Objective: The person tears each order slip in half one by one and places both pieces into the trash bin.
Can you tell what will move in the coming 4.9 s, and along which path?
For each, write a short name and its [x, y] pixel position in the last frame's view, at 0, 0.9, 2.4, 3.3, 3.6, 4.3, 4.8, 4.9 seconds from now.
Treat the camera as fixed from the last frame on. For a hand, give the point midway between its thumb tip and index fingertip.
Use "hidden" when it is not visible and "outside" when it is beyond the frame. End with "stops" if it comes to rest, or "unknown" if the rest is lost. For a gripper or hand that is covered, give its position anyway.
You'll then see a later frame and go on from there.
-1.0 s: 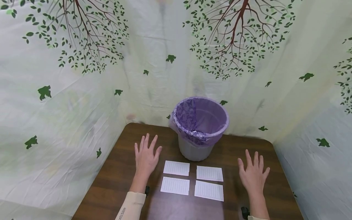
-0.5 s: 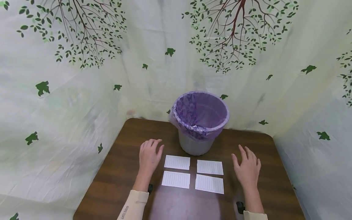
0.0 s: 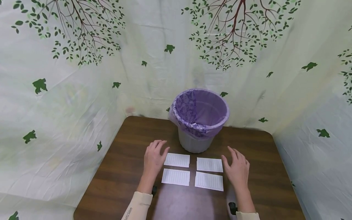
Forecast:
left hand: [163, 145] [167, 149] [168, 153] [169, 155] [170, 157] stops
right hand: [220, 151] [205, 152] [190, 154] [183, 157] [182, 158] [181, 157] stops

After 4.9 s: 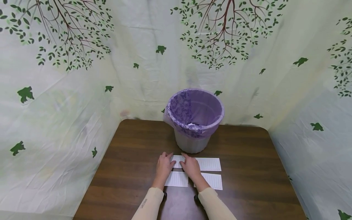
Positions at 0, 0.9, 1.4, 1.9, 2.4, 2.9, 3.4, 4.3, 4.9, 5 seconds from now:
white lined order slip: [178, 161] [177, 161] [177, 162] [177, 162] [177, 164] [180, 159] [185, 156] [190, 157] stops
left hand: [169, 157] [170, 159] [170, 159] [170, 160] [172, 159] [175, 151] [180, 147] [186, 148] stops
right hand: [176, 157] [175, 158] [175, 158] [173, 158] [175, 158] [178, 151] [183, 148] [188, 149] stops

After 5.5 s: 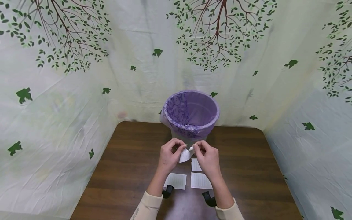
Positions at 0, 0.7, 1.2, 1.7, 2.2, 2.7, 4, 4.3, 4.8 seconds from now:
white lined order slip: [186, 155] [186, 155] [186, 155] [184, 154] [177, 154] [178, 149] [184, 119] [185, 118] [187, 118]
left hand: [181, 146] [179, 146] [177, 146] [174, 145] [168, 145] [169, 139] [175, 109] stops
right hand: [189, 146] [192, 147] [194, 148] [196, 149] [200, 150] [202, 143] [201, 120] stops

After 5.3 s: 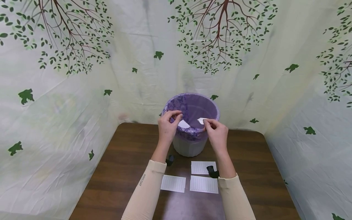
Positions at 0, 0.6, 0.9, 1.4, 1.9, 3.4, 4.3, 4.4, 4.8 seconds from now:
left hand: [177, 113] [176, 120] [176, 126] [172, 133] [169, 142] [165, 160] [166, 170] [166, 171] [166, 174]
right hand: [199, 121] [199, 122] [201, 125] [196, 132] [189, 142] [181, 163] [177, 172] [176, 173] [176, 176]

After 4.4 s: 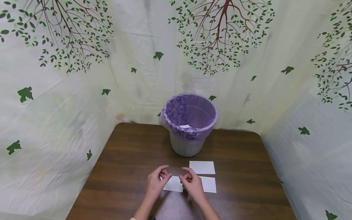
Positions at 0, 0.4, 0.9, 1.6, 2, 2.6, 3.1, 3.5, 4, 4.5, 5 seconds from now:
white lined order slip: [172, 183] [172, 183] [172, 183] [172, 183] [172, 183] [172, 183] [172, 183] [171, 186] [172, 187] [176, 183] [184, 166]
left hand: [165, 171] [165, 173] [165, 177] [164, 177] [165, 177] [166, 179] [166, 180] [166, 182] [169, 185] [171, 176] [176, 168]
right hand: [175, 172] [175, 175] [173, 178] [169, 179] [170, 179] [170, 181] [170, 180] [170, 181] [171, 182] [174, 176] [178, 169]

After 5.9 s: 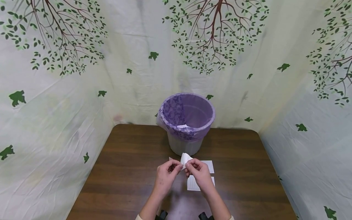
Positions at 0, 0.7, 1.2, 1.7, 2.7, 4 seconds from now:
white lined order slip: [184, 161] [184, 163] [180, 162] [179, 159] [179, 158] [174, 133]
left hand: [177, 165] [176, 165] [176, 165] [175, 165] [172, 165] [173, 139]
right hand: [181, 165] [184, 162] [186, 160] [190, 159] [199, 158] [200, 137]

